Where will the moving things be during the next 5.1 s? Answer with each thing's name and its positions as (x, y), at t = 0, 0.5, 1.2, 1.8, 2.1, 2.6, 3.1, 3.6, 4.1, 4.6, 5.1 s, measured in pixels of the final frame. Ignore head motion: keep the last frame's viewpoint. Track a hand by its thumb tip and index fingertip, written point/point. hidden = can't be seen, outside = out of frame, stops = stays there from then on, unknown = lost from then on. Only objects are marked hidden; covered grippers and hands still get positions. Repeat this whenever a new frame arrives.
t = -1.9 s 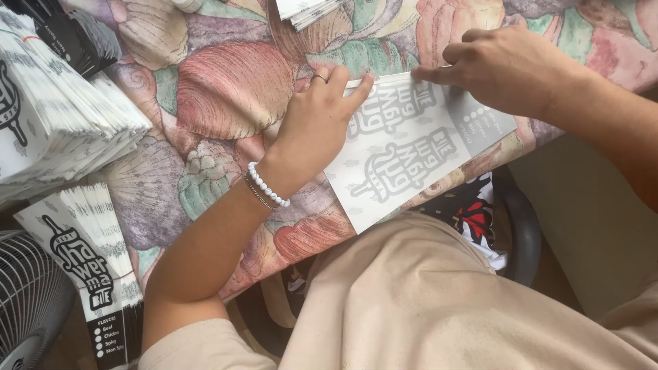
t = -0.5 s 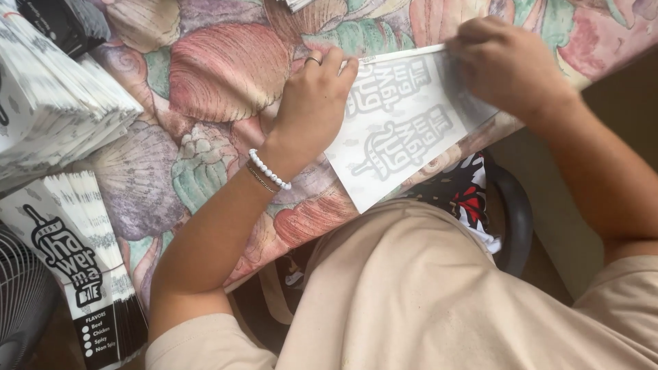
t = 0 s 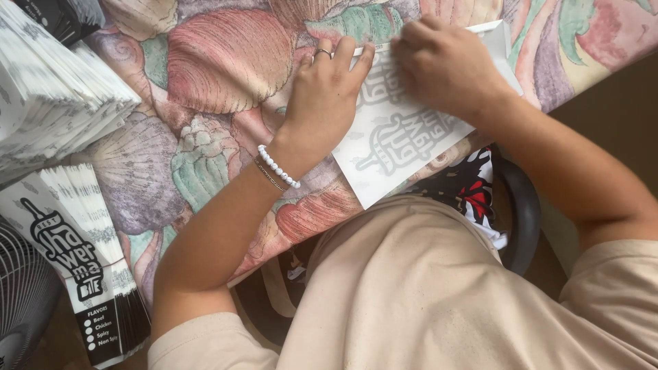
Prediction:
printed shawarma paper wrapper: (413, 111) (411, 109) (425, 110) (464, 8) outside (468, 41) (433, 46) (461, 48) (446, 53) (446, 58) (442, 62)
left hand: (351, 81)/(368, 46) (350, 78)/(374, 43) (406, 88)/(405, 32) (409, 23)/(409, 9) (383, 24)/(384, 12) (330, 4)/outside (334, 35)/(340, 26) (356, 98)/(363, 93) (350, 100)/(358, 96) (343, 99)/(353, 96) (339, 99)/(353, 101)
right hand: (393, 54)/(398, 56) (451, 29)/(461, 57) (488, 32)/(487, 44) (551, 48)/outside (494, 35)/(493, 7) unknown

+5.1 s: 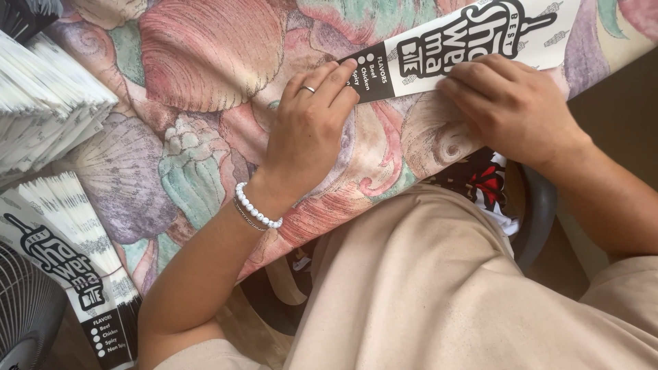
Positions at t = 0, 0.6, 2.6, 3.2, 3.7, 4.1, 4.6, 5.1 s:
printed shawarma paper wrapper: (458, 49) (452, 53) (454, 53) (457, 50) (456, 51) (440, 54) (456, 49) (452, 50)
left hand: (340, 97)/(355, 98) (347, 95)/(353, 100) (347, 111)/(395, 86) (352, 107)/(393, 90) (344, 98)/(371, 95) (361, 96)/(384, 83) (351, 112)/(414, 81) (359, 110)/(407, 85)
right hand: (451, 91)/(442, 81) (481, 81)/(472, 78) (499, 43)/(481, 44) (520, 74)/(498, 74) (512, 74)/(502, 75) (429, 55)/(409, 40) (477, 37)/(457, 31) (503, 77)/(488, 79)

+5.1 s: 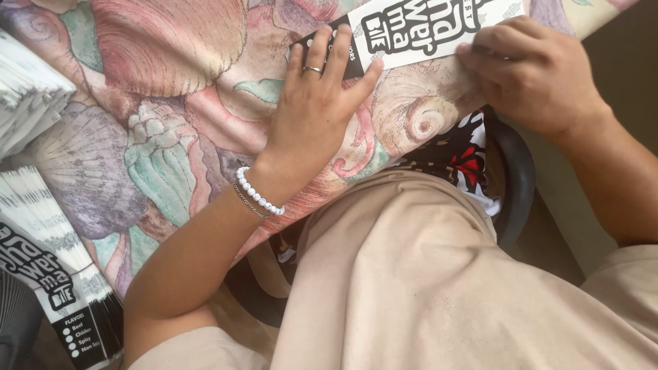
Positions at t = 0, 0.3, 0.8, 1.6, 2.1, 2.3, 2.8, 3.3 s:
printed shawarma paper wrapper: (422, 26) (420, 29) (415, 27) (411, 27) (421, 25) (420, 19) (458, 3) outside
left hand: (332, 92)/(379, 63) (323, 92)/(353, 73) (324, 92)/(358, 74) (323, 83)/(373, 54) (372, 49)/(361, 15) (371, 50)/(357, 16) (403, 27)/(393, 26) outside
right hand: (474, 52)/(460, 55) (494, 47)/(483, 57) (498, 72)/(459, 60) (440, 6)/outside (461, 63)/(455, 53) (454, 80)/(455, 55) (405, 21)/outside outside

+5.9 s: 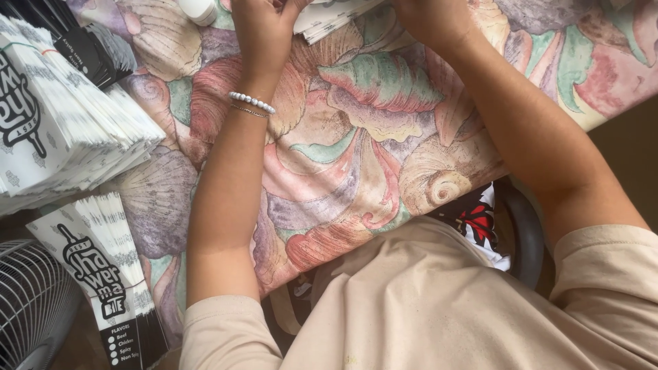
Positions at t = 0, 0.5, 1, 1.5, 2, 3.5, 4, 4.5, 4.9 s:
printed shawarma paper wrapper: hidden (328, 16) (381, 42) (385, 37) (397, 42) (410, 52) (404, 57) (408, 142) (406, 135)

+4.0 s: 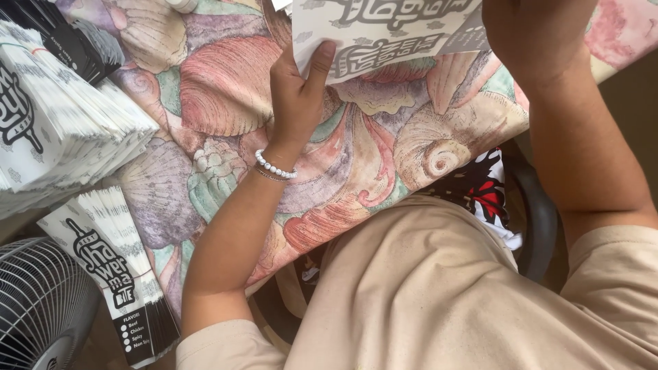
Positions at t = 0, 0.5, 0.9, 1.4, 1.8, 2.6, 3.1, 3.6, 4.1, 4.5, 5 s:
printed shawarma paper wrapper: (396, 26) (410, 120) (407, 113) (407, 115) (403, 117) (405, 118) (414, 111) (418, 111) stops
left hand: (330, 49)/(335, 38) (315, 72)/(298, 38) (322, 73)/(337, 57) (322, 67)/(311, 75) (323, 72)/(325, 72) (284, 72)/(272, 97) (329, 94)/(345, 62) (331, 95)/(351, 59) (336, 90)/(377, 54) (340, 89)/(379, 55) (343, 85)/(379, 55)

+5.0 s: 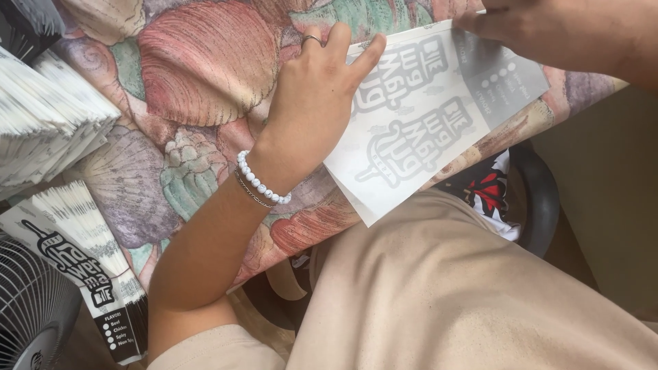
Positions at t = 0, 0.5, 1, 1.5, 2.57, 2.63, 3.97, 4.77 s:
printed shawarma paper wrapper: (422, 106) (420, 97) (411, 103) (412, 105) (422, 104) (422, 100) (437, 16) (442, 20)
left hand: (330, 74)/(375, 39) (334, 73)/(376, 31) (340, 89)/(371, 35) (326, 72)/(344, 52) (414, 70)/(396, 47) (415, 68)/(392, 58) (358, 74)/(363, 52) (368, 85)/(381, 63)
right hand: (505, 17)/(472, 22) (570, 11)/(554, 14) (495, 18)/(481, 21) (529, 32)/(522, 41) outside/(654, 20) outside/(647, 1) (486, 40)/(494, 23) (493, 28)/(501, 23)

